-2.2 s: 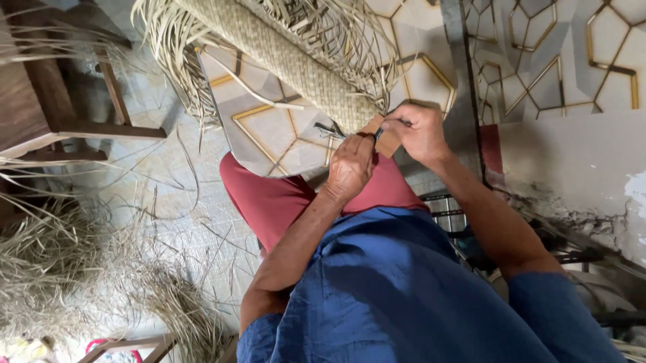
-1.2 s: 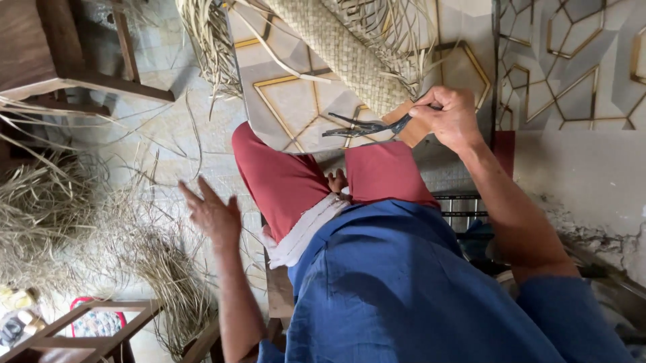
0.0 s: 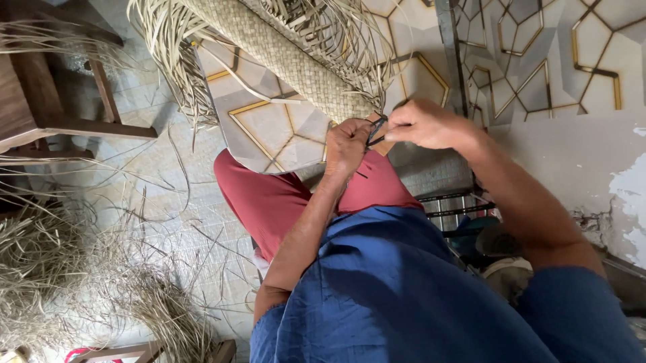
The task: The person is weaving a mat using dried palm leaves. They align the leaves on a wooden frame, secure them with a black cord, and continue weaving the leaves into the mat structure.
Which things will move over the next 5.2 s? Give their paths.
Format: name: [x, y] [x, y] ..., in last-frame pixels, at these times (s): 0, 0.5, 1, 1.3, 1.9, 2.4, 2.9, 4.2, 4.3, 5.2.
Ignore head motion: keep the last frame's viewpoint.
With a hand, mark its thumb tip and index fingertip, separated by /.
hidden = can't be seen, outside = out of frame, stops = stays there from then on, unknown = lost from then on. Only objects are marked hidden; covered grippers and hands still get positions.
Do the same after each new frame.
black cord: [376, 129] [376, 117] [368, 121] [368, 120] [369, 122] [380, 127] [392, 110] [384, 117] [382, 117] [378, 129]
left hand: [367, 129]/[376, 129] [371, 126]/[370, 142] [369, 125]/[372, 138] [369, 122]/[373, 132] [370, 121]/[374, 131] [370, 123]/[375, 133] [362, 141]/[362, 129] [367, 152]/[375, 132] [366, 153]/[375, 135] [365, 144]/[367, 137]
right hand: [388, 136]/[396, 135] [388, 96]/[389, 105] [373, 119]/[371, 115] [381, 131]/[380, 126] [379, 121]/[388, 125] [395, 149]/[390, 157] [447, 65]/[451, 59] [374, 116]/[382, 113] [377, 119]/[385, 117] [379, 117]/[385, 120]

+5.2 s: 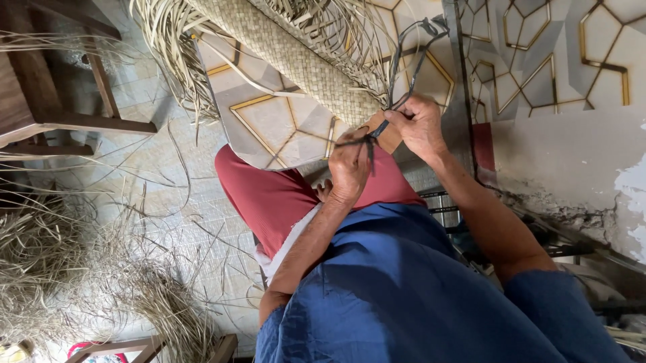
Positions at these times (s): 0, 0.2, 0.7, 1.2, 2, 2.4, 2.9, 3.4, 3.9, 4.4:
black cord: [384, 123] [385, 122] [390, 112] [395, 111] [383, 117] [386, 114] [385, 119] [390, 122] [384, 117] [384, 121]
left hand: [371, 139]/[373, 131] [370, 140]/[378, 134] [379, 127]/[391, 123] [391, 120]/[385, 117] [378, 109]/[375, 115] [383, 133]/[371, 112] [379, 130]/[368, 123] [384, 127]/[386, 117] [377, 125]/[383, 116] [387, 135]/[380, 124]
right hand: [385, 111]/[390, 114] [384, 110]/[389, 112] [383, 110]/[386, 112] [408, 113]/[409, 108] [390, 118]/[385, 113] [382, 122]/[382, 114] [385, 122]/[388, 119] [387, 134]/[392, 122] [386, 121]/[383, 120] [386, 117]/[388, 114]

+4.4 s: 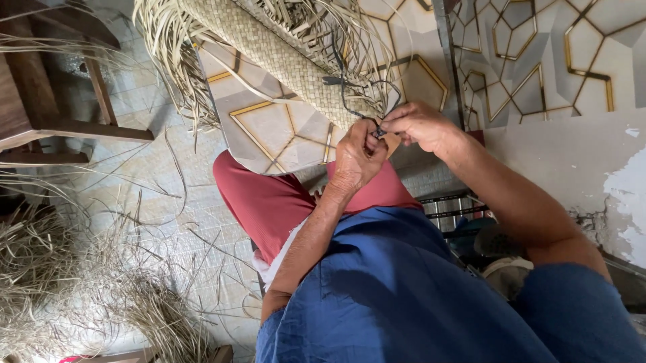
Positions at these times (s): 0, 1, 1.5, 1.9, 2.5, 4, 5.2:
woven palm mat on wooden slat: [275, 50] [275, 50] [275, 50] [275, 50] [275, 50] [228, 50] outside
black cord: [378, 129] [382, 127] [384, 131] [383, 131] [390, 119] [370, 173] [127, 296]
left hand: [381, 142]/[375, 132] [374, 151]/[372, 144] [370, 155]/[364, 156] [369, 159]/[362, 155] [363, 311]/[411, 250] [267, 143]/[262, 131] outside
right hand: [381, 125]/[383, 123] [392, 118]/[394, 114] [392, 119]/[395, 116] [388, 118]/[390, 121] [451, 96]/[466, 76] [372, 168]/[370, 151] [324, 173]/[316, 170]

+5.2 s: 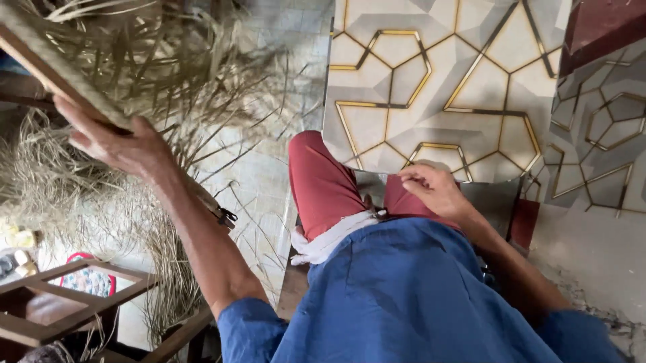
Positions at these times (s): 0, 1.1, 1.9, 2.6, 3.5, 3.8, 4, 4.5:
woven palm mat on wooden slat: [91, 101] [389, 119] [393, 119] [400, 127] [278, 98] [167, 110] [191, 172] [224, 175]
black cord: [224, 216] [291, 201] [273, 194] [273, 203] [290, 215] [336, 145] [327, 53] hidden
left hand: [111, 113]/[58, 103] [390, 166]/[394, 138] [280, 216]/[256, 212] [292, 216]/[278, 209] [275, 212]/[304, 199] [305, 243]/[309, 236] [280, 251]/[276, 222] [339, 185]/[341, 175]
right hand: [405, 182]/[398, 175] [436, 113]/[435, 126] [443, 117]/[446, 133] [428, 140]/[436, 146] [260, 132]/[269, 88] [219, 143]/[193, 116] [217, 147]/[200, 133] [201, 161]/[207, 160]

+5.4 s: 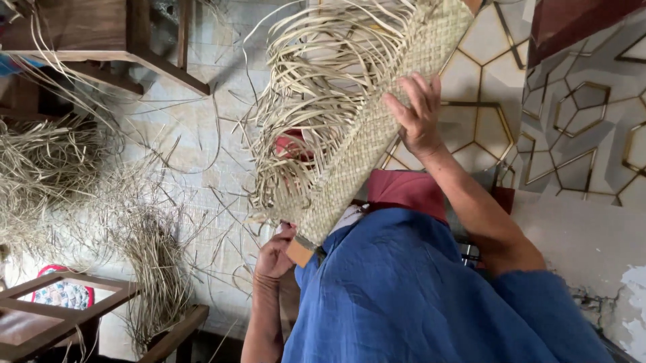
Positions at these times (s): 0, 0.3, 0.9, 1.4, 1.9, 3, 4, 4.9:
woven palm mat on wooden slat: [371, 126] [369, 128] [372, 121] [368, 119] [364, 118] [367, 112] [362, 112] [296, 96]
black cord: hidden [461, 18] [472, 18] [482, 25] hidden hidden hidden hidden
left hand: [286, 240]/[297, 229] [310, 248]/[308, 234] [301, 243]/[293, 242] [293, 254]/[287, 236] [306, 246]/[295, 236] [309, 241]/[299, 226] [317, 235]/[309, 217] [290, 254]/[283, 242]
right hand: [393, 104]/[383, 93] [416, 117]/[393, 102] [412, 103]/[410, 103] [419, 91]/[421, 96] [404, 85]/[409, 88] [377, 150]/[376, 151] [364, 155]/[371, 153] [342, 133]/[341, 115]

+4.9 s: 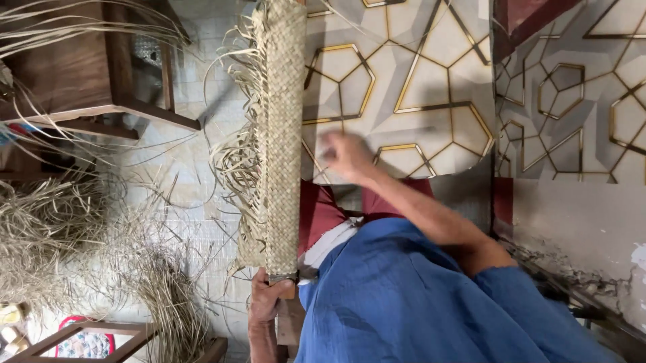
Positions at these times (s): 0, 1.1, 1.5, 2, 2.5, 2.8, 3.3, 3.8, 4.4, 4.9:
woven palm mat on wooden slat: [275, 126] [360, 76] [382, 58] [394, 63] [400, 69] [404, 73] [403, 75] [404, 60] [404, 73] [396, 75]
left hand: [290, 281]/[281, 270] [342, 205]/[336, 200] [382, 190]/[373, 182] [274, 137]/[307, 127] outside [201, 112]/[167, 120] [341, 100]/[354, 96] [172, 9]/[176, 12] [346, 82]/[357, 51] [243, 92]/[238, 82]
right hand: [323, 155]/[319, 138] [419, 91]/[416, 88] [388, 132]/[387, 126] [410, 146]/[411, 139] [416, 163]/[416, 158] [406, 156]/[412, 150] [408, 134]/[420, 138] [421, 150]/[418, 155] [421, 149]/[428, 163] [421, 151]/[423, 160]

